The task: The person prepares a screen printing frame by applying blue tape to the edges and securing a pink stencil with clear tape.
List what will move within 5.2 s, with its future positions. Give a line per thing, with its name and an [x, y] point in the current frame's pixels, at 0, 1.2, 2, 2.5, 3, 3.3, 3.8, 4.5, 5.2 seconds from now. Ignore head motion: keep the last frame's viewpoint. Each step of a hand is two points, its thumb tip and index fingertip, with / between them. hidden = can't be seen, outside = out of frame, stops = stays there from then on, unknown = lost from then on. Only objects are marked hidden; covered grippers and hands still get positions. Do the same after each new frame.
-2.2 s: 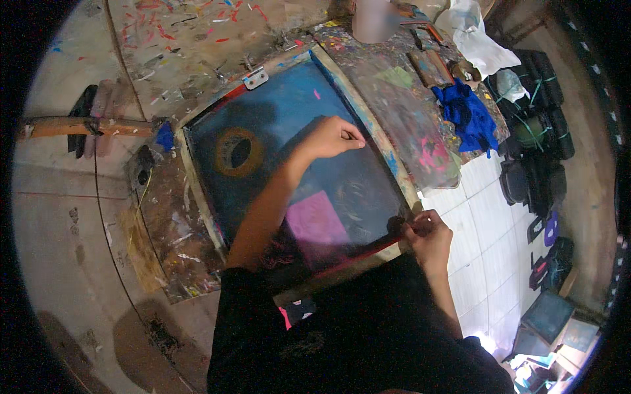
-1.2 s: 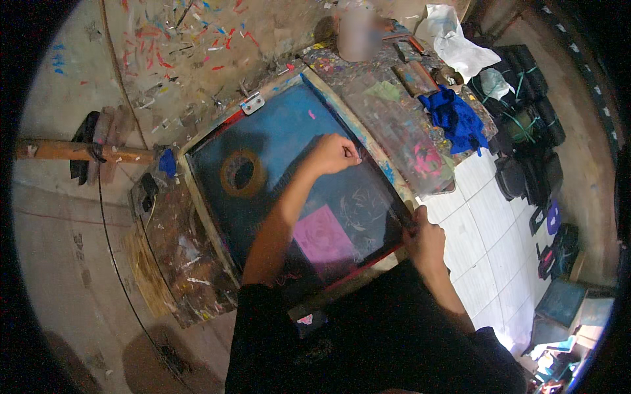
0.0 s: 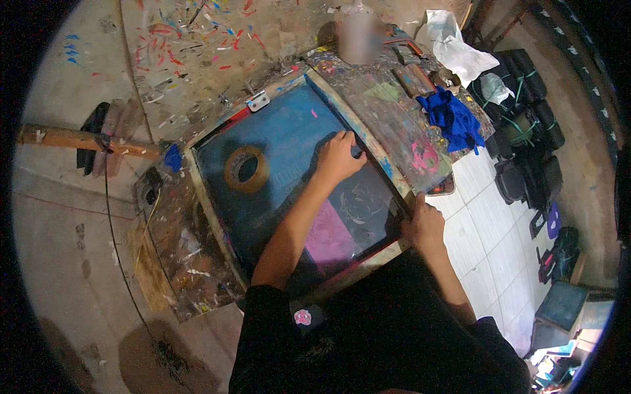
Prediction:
roll of clear packing tape: [246, 168] [246, 168] [248, 169] [328, 268] [304, 358] [294, 387] [236, 189] [254, 185] [254, 185]
strip of clear tape: hidden hidden hidden [364, 243] [480, 313] [479, 320] [443, 198] [383, 217] [384, 249]
left hand: [363, 155]/[351, 146] [411, 239]/[408, 228] [272, 183]/[254, 160] [332, 272]/[319, 263] [344, 367]/[356, 353] [336, 351]/[344, 340] [261, 192]/[259, 179] [387, 248]/[380, 214] [338, 271]/[335, 267]
right hand: [408, 224]/[419, 200] [371, 175]/[368, 161] [280, 157]/[259, 135] [381, 227]/[383, 226] [507, 210]/[510, 215] [487, 214]/[489, 214] [477, 179]/[473, 177] [405, 209]/[402, 201] [419, 222]/[415, 219]

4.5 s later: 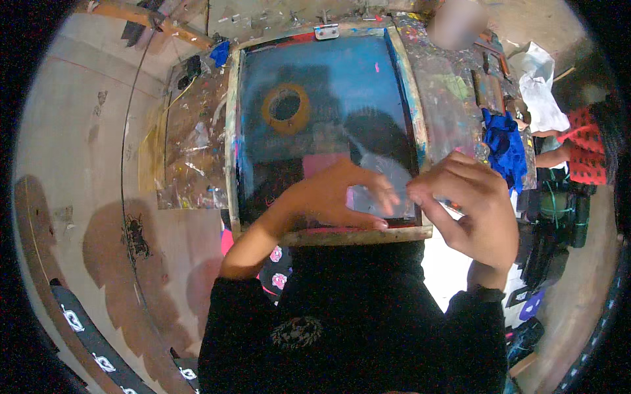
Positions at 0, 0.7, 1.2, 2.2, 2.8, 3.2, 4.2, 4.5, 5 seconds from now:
strip of clear tape: [394, 197] [379, 229] [371, 228] [369, 222] [368, 220] [369, 218] stops
left hand: [381, 230]/[393, 194] [325, 226]/[324, 221] [312, 226]/[313, 219] [323, 218]/[319, 216] [325, 217]/[320, 214] [327, 217]/[317, 214] [348, 215]/[345, 212] [353, 230]/[350, 228] [347, 228]/[345, 226]
right hand: [419, 202]/[420, 192] [425, 224]/[423, 219] [427, 227]/[427, 221] [416, 218]/[419, 211] [416, 218]/[419, 206] [413, 217]/[418, 209] [406, 220]/[403, 213] [413, 239]/[401, 212] [403, 231]/[405, 221]

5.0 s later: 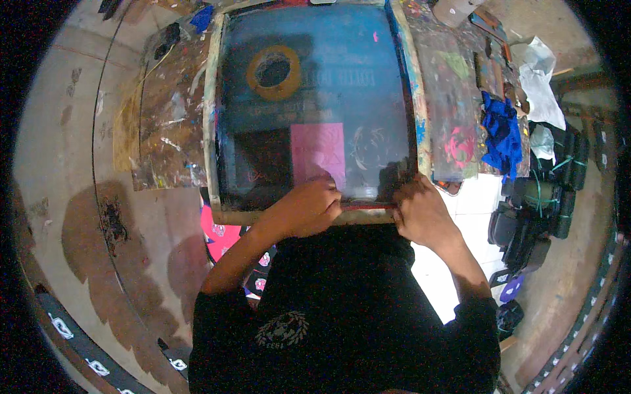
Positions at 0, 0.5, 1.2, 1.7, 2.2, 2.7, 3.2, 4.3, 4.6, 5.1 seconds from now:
roll of clear packing tape: [274, 72] [274, 72] [274, 72] [294, 121] [260, 175] [187, 310] [254, 42] [266, 42] stops
strip of clear tape: hidden hidden hidden hidden [404, 222] [429, 349] [430, 181] [361, 113] stops
left hand: [335, 207]/[333, 204] [328, 205]/[325, 204] [310, 155]/[304, 144] [294, 141]/[283, 123] [285, 237]/[273, 213] outside [272, 87]/[271, 72] [321, 122]/[319, 115] [321, 119]/[317, 114] [320, 120]/[317, 106]
right hand: [396, 211]/[397, 200] [399, 214]/[401, 194] [380, 144]/[380, 127] [337, 105]/[332, 100] [477, 229]/[482, 228] [528, 285]/[534, 275] [484, 170]/[483, 163] [405, 121]/[401, 111] [404, 120]/[404, 117] [406, 119]/[401, 108]

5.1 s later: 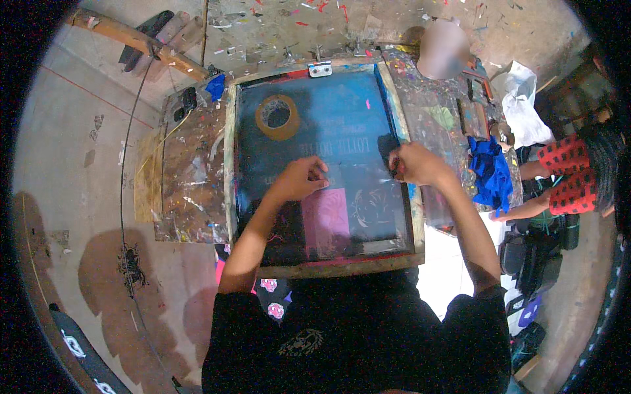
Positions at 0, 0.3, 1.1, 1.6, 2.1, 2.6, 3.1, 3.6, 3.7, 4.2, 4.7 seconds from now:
roll of clear packing tape: [277, 118] [277, 118] [277, 118] [277, 118] [277, 118] [277, 118] [277, 118] [277, 118] [277, 118] [282, 129] [272, 221]
left hand: [326, 185]/[323, 172] [327, 184]/[323, 171] [325, 185]/[321, 172] [326, 185]/[316, 172] [325, 179]/[315, 173] [331, 173]/[326, 166] [344, 177]/[342, 167] [317, 163]/[310, 153] [300, 153]/[291, 139] [293, 155]/[284, 144] [290, 228]/[280, 210]
right hand: [401, 176]/[396, 167] [400, 176]/[396, 163] [399, 175]/[395, 163] [401, 174]/[396, 165] [399, 171]/[397, 163] [397, 162]/[396, 157] [396, 164]/[395, 158] [374, 153]/[371, 138] [358, 133]/[353, 115] [317, 128]/[305, 115] [434, 220]/[431, 221]

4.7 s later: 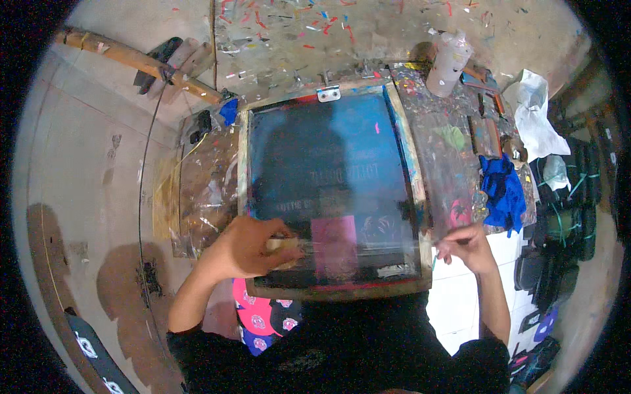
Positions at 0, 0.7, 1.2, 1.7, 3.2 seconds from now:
roll of clear packing tape: [278, 250] [250, 335] [279, 155] [283, 136] [282, 139]
strip of clear tape: [367, 250] [427, 377] [440, 231] [396, 199] [366, 184]
left hand: [296, 256]/[287, 238] [258, 347]/[255, 326] [293, 190]/[292, 178] [320, 146]/[305, 125] [330, 194]/[327, 191]
right hand: [440, 246]/[438, 247] [525, 311]/[526, 296] [474, 229]/[471, 223] [427, 198]/[418, 190] [415, 181]/[409, 176]

